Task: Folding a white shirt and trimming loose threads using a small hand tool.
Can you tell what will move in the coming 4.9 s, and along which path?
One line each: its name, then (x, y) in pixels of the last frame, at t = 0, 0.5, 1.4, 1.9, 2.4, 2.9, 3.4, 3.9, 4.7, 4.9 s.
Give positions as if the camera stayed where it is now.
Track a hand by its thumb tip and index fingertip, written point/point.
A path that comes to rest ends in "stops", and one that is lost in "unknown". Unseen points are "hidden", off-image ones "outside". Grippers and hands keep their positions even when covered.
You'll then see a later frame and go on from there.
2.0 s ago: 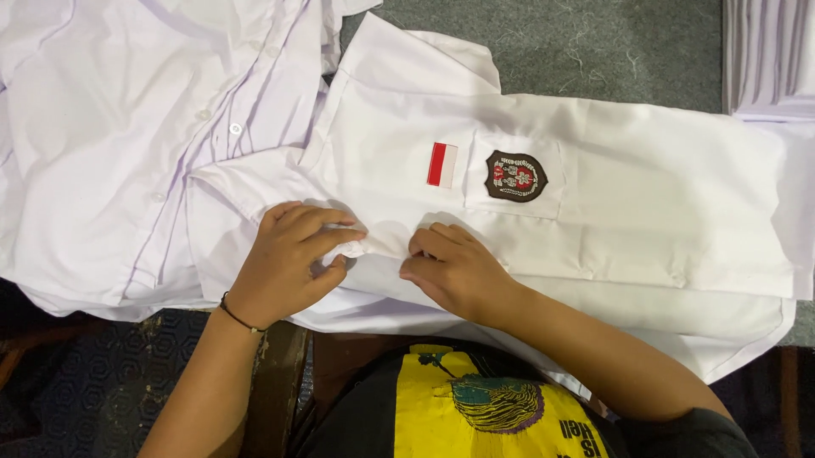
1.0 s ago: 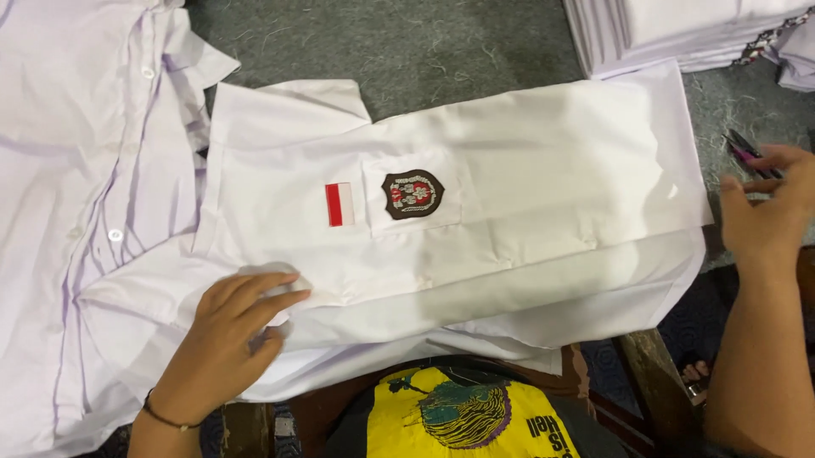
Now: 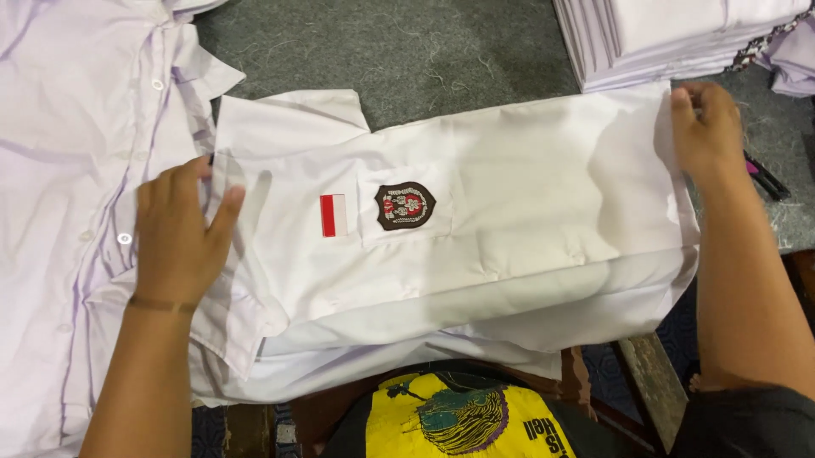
white shirt with flag patch and pocket badge: (420, 267) (422, 267) (419, 254) (430, 251) (420, 252) (421, 255) (403, 255) (421, 258) (425, 286) (426, 285)
left hand: (243, 196)/(216, 167) (238, 165)/(214, 160) (322, 191)/(334, 157) unknown
right hand: (683, 96)/(679, 102) (671, 84)/(672, 89) (643, 109)/(652, 86) (642, 109)/(654, 84) (641, 126)/(660, 91) (662, 188)/(687, 188) (674, 210)/(696, 233) (701, 179)/(718, 198) (685, 203)/(702, 227) (682, 201)/(703, 221)

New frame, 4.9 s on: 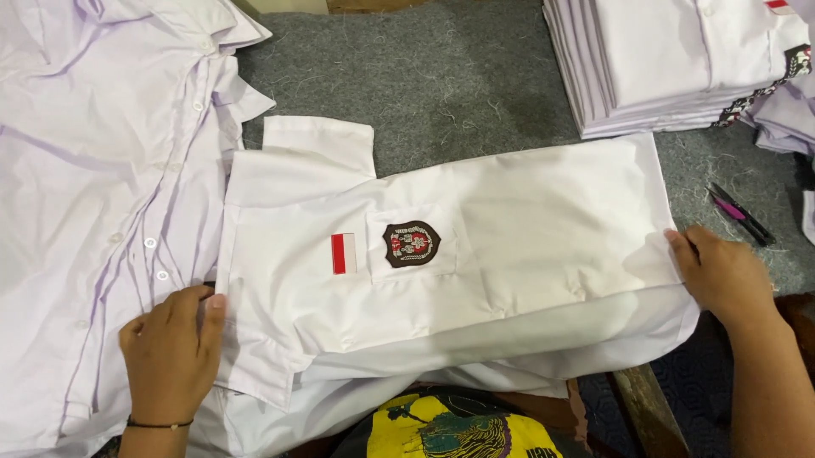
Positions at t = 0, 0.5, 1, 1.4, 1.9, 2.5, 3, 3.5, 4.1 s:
white shirt with flag patch and pocket badge: (430, 303) (429, 304) (411, 280) (398, 210) (404, 224) (399, 257) (392, 259) (397, 250) (400, 268)
left hand: (220, 301)/(211, 296) (253, 257)/(232, 275) (173, 181)/(163, 173) (129, 90)/(118, 79) (210, 174)/(124, 108) (248, 434)/(221, 425) (254, 454)/(222, 412) (303, 446)/(314, 446) outside/(257, 428)
right hand: (674, 239)/(693, 259) (658, 191)/(663, 208) (685, 131)/(693, 132) outside (549, 107)/(564, 60) (627, 314)/(630, 282) (636, 294)/(656, 310) (637, 361)/(631, 361) (743, 308)/(745, 285)

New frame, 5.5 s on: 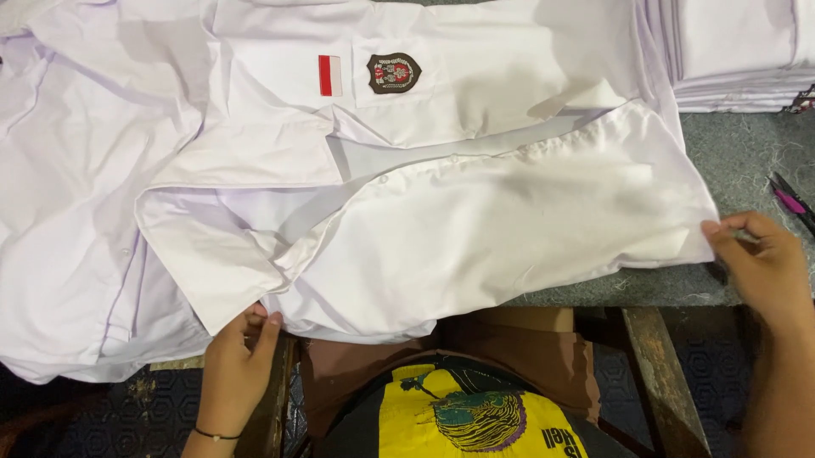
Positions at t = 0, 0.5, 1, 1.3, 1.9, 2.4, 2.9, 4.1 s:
left hand: (277, 320)/(270, 322) (226, 317)/(216, 310) (265, 308)/(176, 287) (219, 250)/(213, 238) (188, 164)/(166, 173) (235, 239)/(186, 230) (283, 297)/(248, 275) (330, 272)/(277, 187)
right hand: (708, 228)/(712, 236) (710, 236)/(717, 236) (692, 249)/(700, 244) (672, 171)/(691, 210) (696, 161)/(706, 173) (665, 123)/(684, 137) (679, 106)/(693, 124) (679, 182)/(697, 192)

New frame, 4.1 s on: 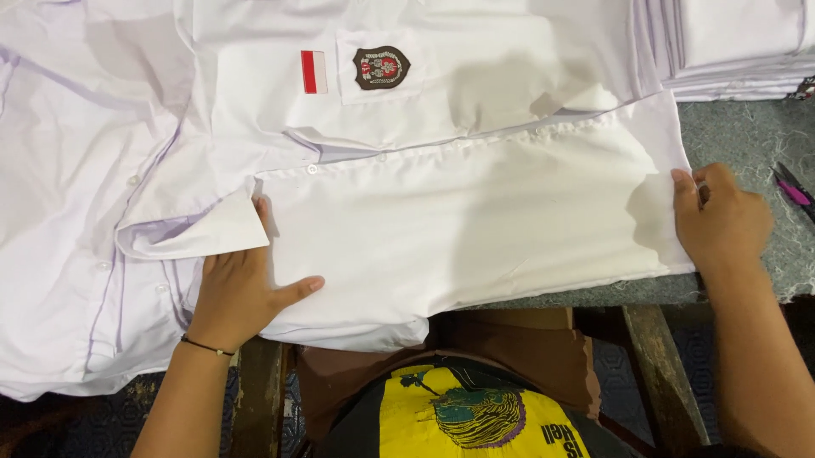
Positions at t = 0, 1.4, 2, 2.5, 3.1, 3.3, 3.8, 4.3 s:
white shirt with flag patch and pocket badge: (405, 150) (421, 153) (420, 151) (426, 153) (432, 148) (431, 148) (435, 150) (431, 144)
left hand: (318, 282)/(259, 196) (360, 230)/(357, 188) (351, 229)/(358, 186) (353, 230)/(360, 188) (358, 229)/(363, 187) (359, 230)/(362, 186) (360, 230)/(363, 186) (514, 182)/(531, 135)
right hand: (680, 176)/(698, 186) (581, 212)/(606, 177) (645, 203)/(672, 172) (466, 238)/(477, 180) (651, 218)/(691, 172) (523, 245)/(539, 188) (690, 200)/(713, 165) (582, 112)/(589, 74)

